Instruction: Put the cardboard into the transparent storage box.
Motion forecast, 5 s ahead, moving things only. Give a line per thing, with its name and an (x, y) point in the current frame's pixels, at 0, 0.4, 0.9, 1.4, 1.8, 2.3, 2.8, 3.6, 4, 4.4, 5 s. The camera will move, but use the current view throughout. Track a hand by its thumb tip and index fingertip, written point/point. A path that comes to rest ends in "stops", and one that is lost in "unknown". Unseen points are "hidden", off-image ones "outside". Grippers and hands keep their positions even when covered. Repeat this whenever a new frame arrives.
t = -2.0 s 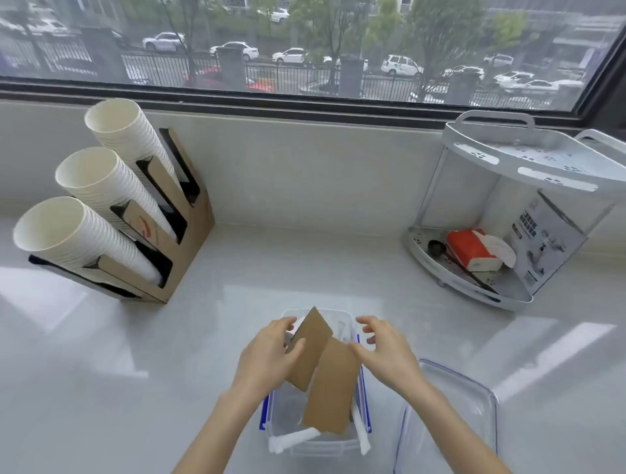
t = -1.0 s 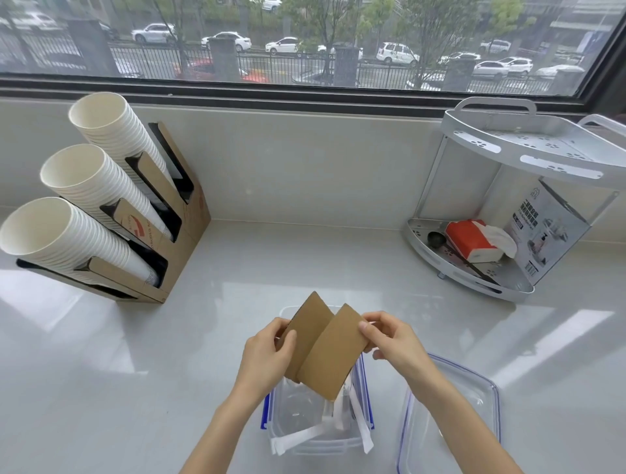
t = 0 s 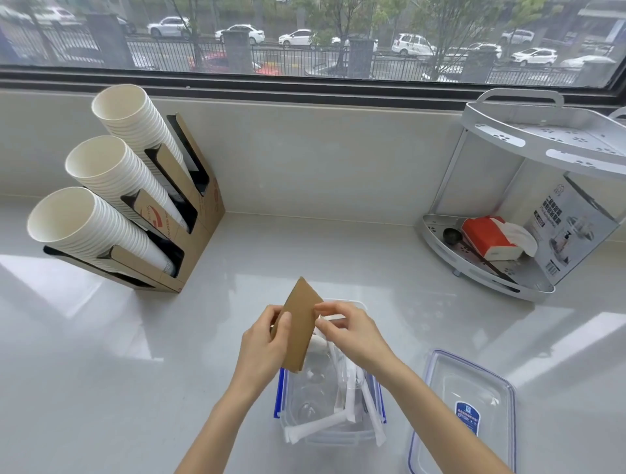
brown cardboard sleeve: (297, 323) (280, 344) (282, 348) (288, 347) (291, 343) (294, 335) (286, 344) (285, 357) (284, 355) (295, 363) (296, 373)
brown cardboard sleeve: (301, 324) (284, 344) (285, 347) (290, 346) (293, 342) (297, 335) (289, 343) (288, 357) (286, 355) (297, 362) (299, 373)
small clear plastic cups: (313, 386) (313, 386) (313, 386) (313, 386) (313, 386) (313, 386) (313, 386) (313, 386) (304, 371) (318, 363) (316, 366)
left hand: (287, 306)/(293, 313) (278, 331)/(285, 331) (282, 339)/(290, 337) (287, 343)/(294, 340) (291, 344)/(294, 331) (292, 347)/(293, 331) (289, 358)/(288, 353) (281, 360)/(283, 351) (278, 351)/(276, 339) (290, 362)/(288, 342) (298, 361)/(289, 329)
right hand: (317, 316)/(311, 303) (297, 338)/(288, 324) (296, 344)/(286, 331) (300, 346)/(290, 332) (302, 348)/(292, 335) (304, 347)/(294, 335) (288, 342)/(290, 331) (304, 387)/(304, 349) (333, 416)/(327, 390) (343, 373)/(340, 367) (326, 359)/(321, 352)

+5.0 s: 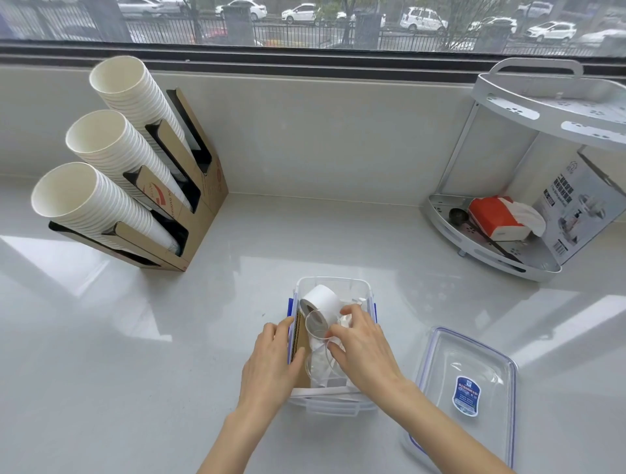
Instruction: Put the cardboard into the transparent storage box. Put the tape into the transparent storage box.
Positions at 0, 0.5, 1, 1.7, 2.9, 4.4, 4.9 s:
small clear plastic cups: (319, 332) (326, 317) (338, 319) (306, 321) (317, 316) (271, 280) (267, 280)
left hand: (301, 335)/(292, 305) (325, 334)/(320, 297) (336, 339)/(329, 301) (314, 337)/(303, 312) (328, 336)/(311, 296) (297, 315)/(277, 286) (296, 316)/(276, 286)
right hand: (329, 334)/(324, 328) (342, 331)/(325, 323) (360, 298)/(353, 296) (353, 334)/(342, 327) (324, 321)/(310, 317) (328, 297)/(334, 284) (335, 301)/(338, 306)

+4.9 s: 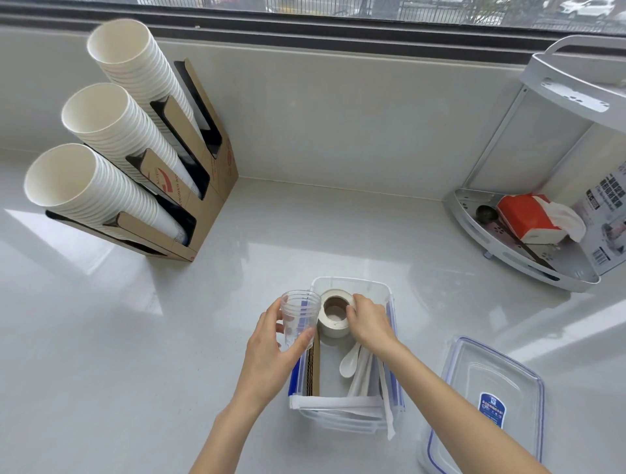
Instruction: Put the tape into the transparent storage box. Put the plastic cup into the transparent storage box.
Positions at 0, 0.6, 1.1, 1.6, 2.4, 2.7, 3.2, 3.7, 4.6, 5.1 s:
small clear plastic cups: (299, 317) (339, 335) (346, 367) (339, 381) (343, 386) (344, 382) (343, 381) (342, 381) (341, 380) (344, 406)
paper-wrapped straw: (385, 396) (385, 396) (385, 396) (385, 396) (385, 396) (377, 394) (352, 390) (356, 394) (351, 394) (362, 398)
left hand: (313, 325)/(291, 290) (341, 329)/(323, 293) (338, 340)/(331, 319) (337, 348)/(336, 335) (349, 355)/(347, 341) (352, 388)/(348, 366) (339, 376)/(340, 372) (340, 377)/(339, 373) (340, 376)/(339, 373) (340, 372)/(341, 371)
right hand: (352, 304)/(354, 309) (337, 315)/(334, 298) (339, 343)/(338, 331) (335, 358)/(335, 350) (393, 344)/(373, 337) (386, 344)/(368, 336) (373, 350)/(364, 344) (377, 355)/(368, 351) (369, 360)/(355, 349) (381, 355)/(370, 352)

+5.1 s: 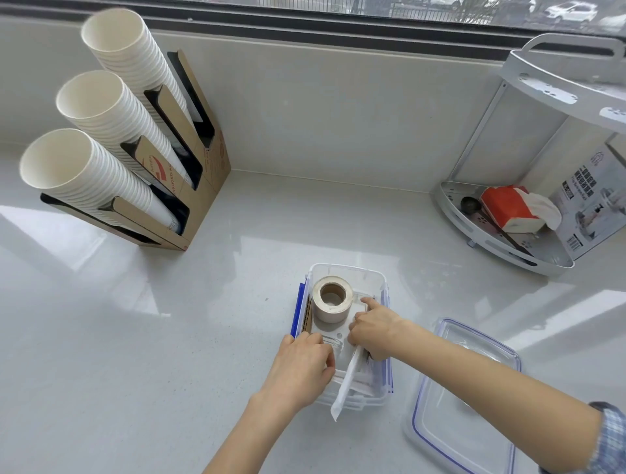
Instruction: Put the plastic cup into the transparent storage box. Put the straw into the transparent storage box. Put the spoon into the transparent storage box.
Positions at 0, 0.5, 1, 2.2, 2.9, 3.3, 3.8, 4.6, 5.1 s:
paper-wrapped straw: hidden (339, 330) (338, 287) (252, 308) (341, 291) (342, 276) (329, 251) (338, 289) (354, 302)
paper-wrapped straw: (350, 373) (363, 315) (398, 239) (371, 272) (378, 295) (379, 322) (349, 268) (344, 294) (359, 304)
white plastic spoon: hidden (356, 312) (400, 251) (366, 279) (371, 311) (362, 321) (354, 292) (429, 267) (425, 274)
wrapped black plastic fork: hidden (406, 276) (417, 276) (392, 329) (396, 342) (396, 352) (400, 339) (442, 326) (435, 333)
left hand: (330, 349)/(331, 350) (317, 319)/(321, 325) (319, 294)/(329, 291) (268, 316)/(278, 305) (358, 276)/(369, 293) (349, 266)/(368, 282) (324, 233)/(339, 248) (336, 250)/(341, 256) (354, 276)/(362, 269)
right hand: (369, 336)/(359, 334) (379, 295)/(372, 283) (405, 277)/(411, 286) (364, 308)/(364, 315) (363, 300)/(346, 316) (356, 312)/(340, 328) (358, 306)/(353, 322) (414, 283)/(404, 290) (408, 291)/(399, 297)

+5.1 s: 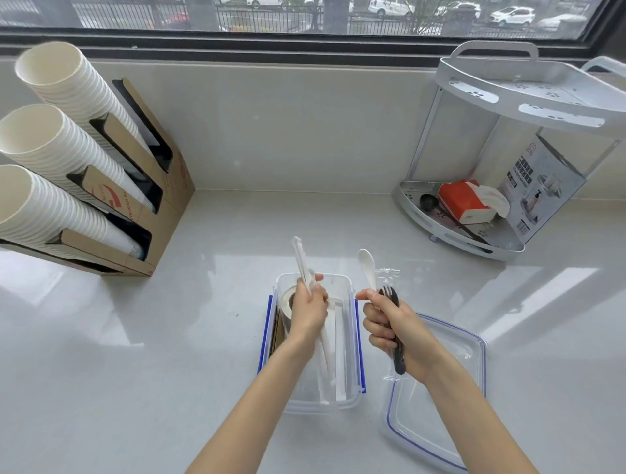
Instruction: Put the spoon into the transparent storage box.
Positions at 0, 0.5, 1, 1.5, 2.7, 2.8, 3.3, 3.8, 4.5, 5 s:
paper-wrapped straw: (313, 308) (331, 336) (335, 334) (333, 336) (337, 355) stops
paper-wrapped straw: (315, 310) (335, 337) (341, 334) (337, 336) (342, 355) stops
white plastic spoon: (370, 274) (368, 278) (364, 281) (360, 283) (338, 301) (336, 302) (316, 322) (323, 338) (318, 349) (311, 359)
wrapped black plastic fork: (394, 328) (392, 332) (389, 333) (384, 336) (373, 348) (372, 350) (369, 338) (360, 345) (332, 349) (323, 360)
left hand: (317, 282)/(325, 275) (346, 332)/(342, 313) (346, 349)/(332, 327) (344, 355)/(343, 315) (329, 285)/(335, 284) (324, 284)/(330, 287) (314, 291)/(317, 296) (332, 319)/(330, 314) (315, 326)/(319, 314) (310, 326)/(318, 310)
right hand: (366, 291)/(358, 298) (363, 295)/(355, 303) (360, 297)/(350, 304) (356, 299)/(345, 306) (342, 308)/(321, 322) (340, 310)/(318, 325) (359, 300)/(339, 315) (346, 311)/(349, 321) (331, 328)/(337, 320) (332, 344)/(330, 331)

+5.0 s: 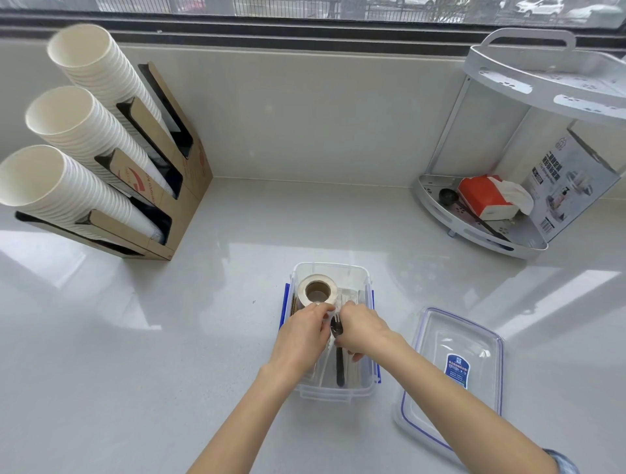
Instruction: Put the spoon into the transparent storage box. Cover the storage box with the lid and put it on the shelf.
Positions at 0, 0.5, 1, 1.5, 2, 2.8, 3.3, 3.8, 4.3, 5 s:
clear lid with blue trim: (454, 372) (454, 372) (454, 372) (458, 383) (461, 382) (400, 321) (333, 321) (330, 323) (330, 318) (329, 317)
left hand: (327, 314)/(335, 300) (346, 305)/(350, 290) (418, 327)/(420, 309) (428, 364)/(410, 338) (438, 375)/(413, 333) (358, 320)/(354, 280) (299, 320)/(301, 290) (294, 324)/(291, 292) (296, 319)/(282, 297) (296, 318)/(276, 306)
right hand: (348, 334)/(346, 321) (380, 306)/(377, 295) (464, 345)/(469, 328) (494, 389)/(507, 386) (491, 395)/(497, 383) (436, 323)/(442, 299) (372, 323)/(374, 299) (367, 325)/(373, 302) (363, 320)/(382, 314) (365, 319)/(374, 316)

